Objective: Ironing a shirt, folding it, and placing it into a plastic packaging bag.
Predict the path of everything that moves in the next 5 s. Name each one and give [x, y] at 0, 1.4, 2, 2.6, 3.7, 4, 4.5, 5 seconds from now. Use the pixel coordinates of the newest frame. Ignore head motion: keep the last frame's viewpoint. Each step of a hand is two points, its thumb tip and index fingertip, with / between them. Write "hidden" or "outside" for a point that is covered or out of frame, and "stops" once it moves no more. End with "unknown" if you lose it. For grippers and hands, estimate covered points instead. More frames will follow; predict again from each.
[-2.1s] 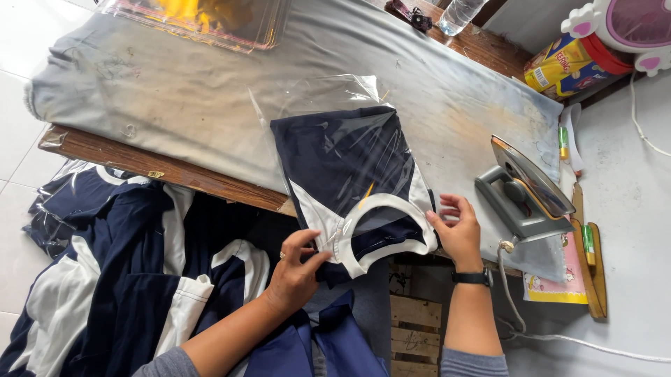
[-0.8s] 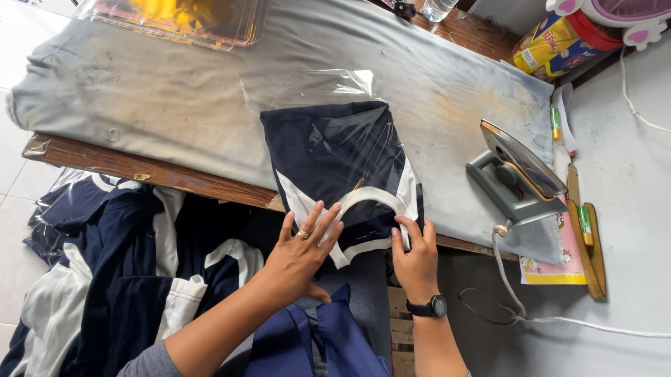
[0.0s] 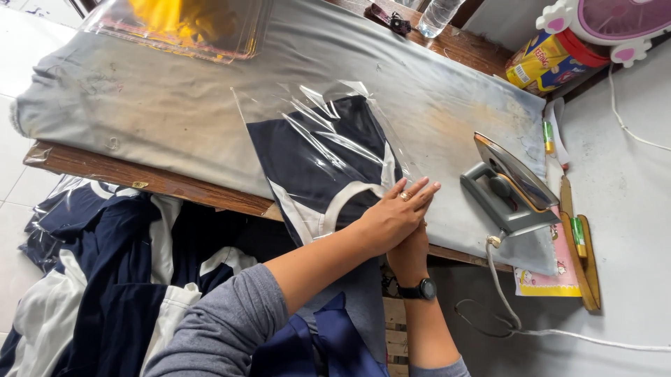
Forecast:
folded navy and white shirt in clear plastic bag: [325, 168] [339, 190] [338, 187] [334, 187] [329, 170] stops
left hand: [414, 215]/[432, 195] [295, 254]/[291, 250] [294, 263]/[276, 239] [320, 266]/[303, 242] [297, 256]/[273, 220] [289, 250]/[293, 237] [321, 179]/[313, 148] [332, 161]/[316, 126]
right hand: [395, 224]/[393, 203] [341, 253]/[342, 258] [348, 240]/[347, 233] [330, 247]/[342, 234] [385, 224]/[389, 226] [400, 215]/[397, 229] [388, 163]/[393, 146] [336, 156]/[348, 130]

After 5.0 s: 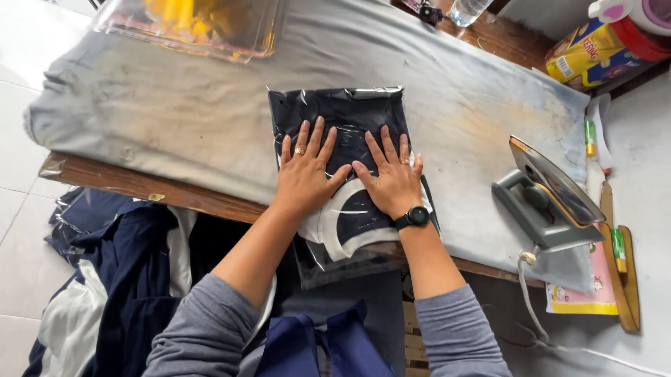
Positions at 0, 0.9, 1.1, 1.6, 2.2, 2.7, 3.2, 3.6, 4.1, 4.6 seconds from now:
folded navy and white shirt in clear plastic bag: [348, 173] [346, 173] [345, 172] [344, 173] [347, 174] [348, 174] [347, 172] [349, 176] [349, 179] [387, 156]
left hand: [350, 169]/[334, 131] [350, 130]/[333, 98] [350, 130]/[333, 98] [347, 135]/[333, 97] [366, 186]/[341, 134] [366, 188]/[342, 135] [376, 230]/[368, 176] [372, 232]/[367, 179] [343, 278]/[350, 232] [328, 214]/[357, 195]
right hand: [355, 164]/[368, 134] [355, 167]/[368, 134] [353, 162]/[364, 130] [341, 116]/[363, 91] [342, 118]/[365, 91] [365, 176]/[373, 147] [368, 177]/[372, 147] [372, 215]/[386, 179] [376, 216]/[391, 177] [391, 193]/[413, 167]

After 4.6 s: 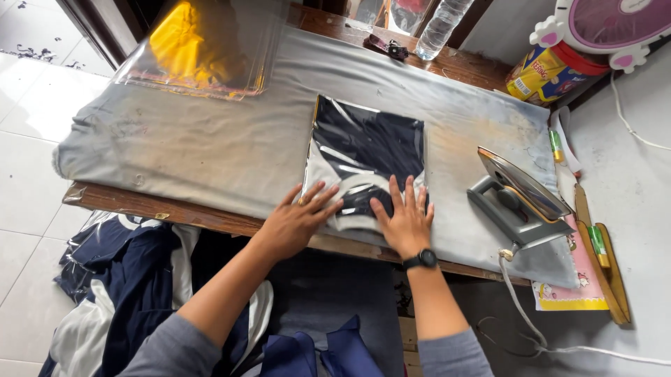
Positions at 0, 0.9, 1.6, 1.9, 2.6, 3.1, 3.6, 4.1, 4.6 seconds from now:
folded navy and white shirt in clear plastic bag: [366, 168] [368, 147] [367, 150] [369, 148] [366, 165] stops
left hand: [316, 224]/[341, 204] [328, 207]/[348, 190] [316, 225]/[327, 212] [310, 213]/[320, 209] [303, 229]/[311, 233] [305, 224]/[312, 226] [314, 213]/[308, 215] [315, 214]/[302, 215] [315, 216]/[302, 218]
right hand: [372, 201]/[392, 178] [358, 211]/[380, 171] [409, 239]/[403, 224] [416, 234]/[407, 223] [422, 250]/[415, 244] [420, 240]/[417, 241] [417, 227]/[418, 230] [418, 232]/[420, 229] [425, 226]/[442, 215]

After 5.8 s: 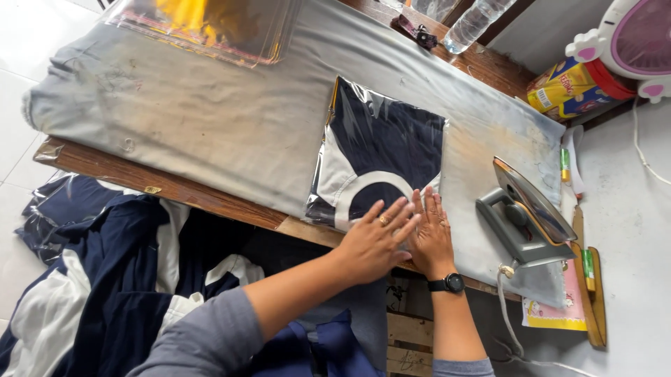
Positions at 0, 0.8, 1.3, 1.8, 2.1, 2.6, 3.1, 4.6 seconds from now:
left hand: [413, 256]/[420, 217] [386, 244]/[391, 194] [384, 244]/[391, 194] [385, 243]/[391, 195] [389, 245]/[391, 195] [379, 250]/[389, 195] [379, 243]/[406, 214] unknown
right hand: [406, 221]/[415, 191] [371, 121]/[384, 100] [356, 107]/[369, 89] [375, 97]/[385, 82] [394, 121]/[412, 108] [399, 192]/[411, 166] [436, 198]/[443, 181] [447, 204]/[443, 201]

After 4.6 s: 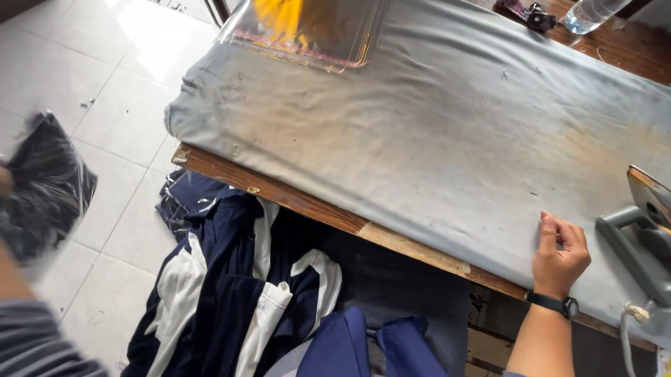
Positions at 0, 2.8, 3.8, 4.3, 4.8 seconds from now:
loose navy shirt with white panels: [210, 293] [536, 85] outside [569, 151] [480, 187]
right hand: [552, 219]/[546, 214] outside outside unknown

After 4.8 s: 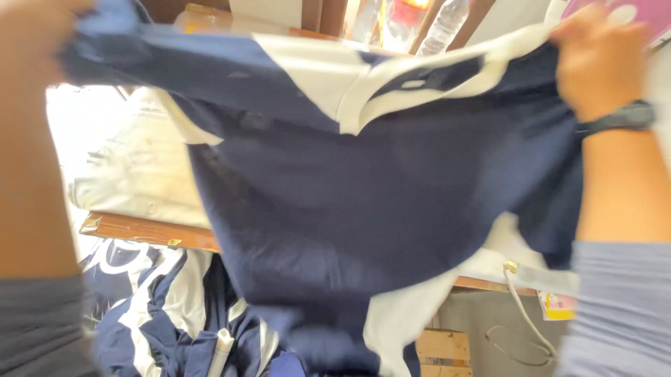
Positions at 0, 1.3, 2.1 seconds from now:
loose navy shirt with white panels: [356, 194] [326, 204] [322, 199]
left hand: [98, 9]/[97, 15] [366, 344]/[369, 339] [364, 221]/[379, 211]
right hand: [564, 29]/[562, 34] [406, 293]/[403, 286] [376, 281]/[411, 238]

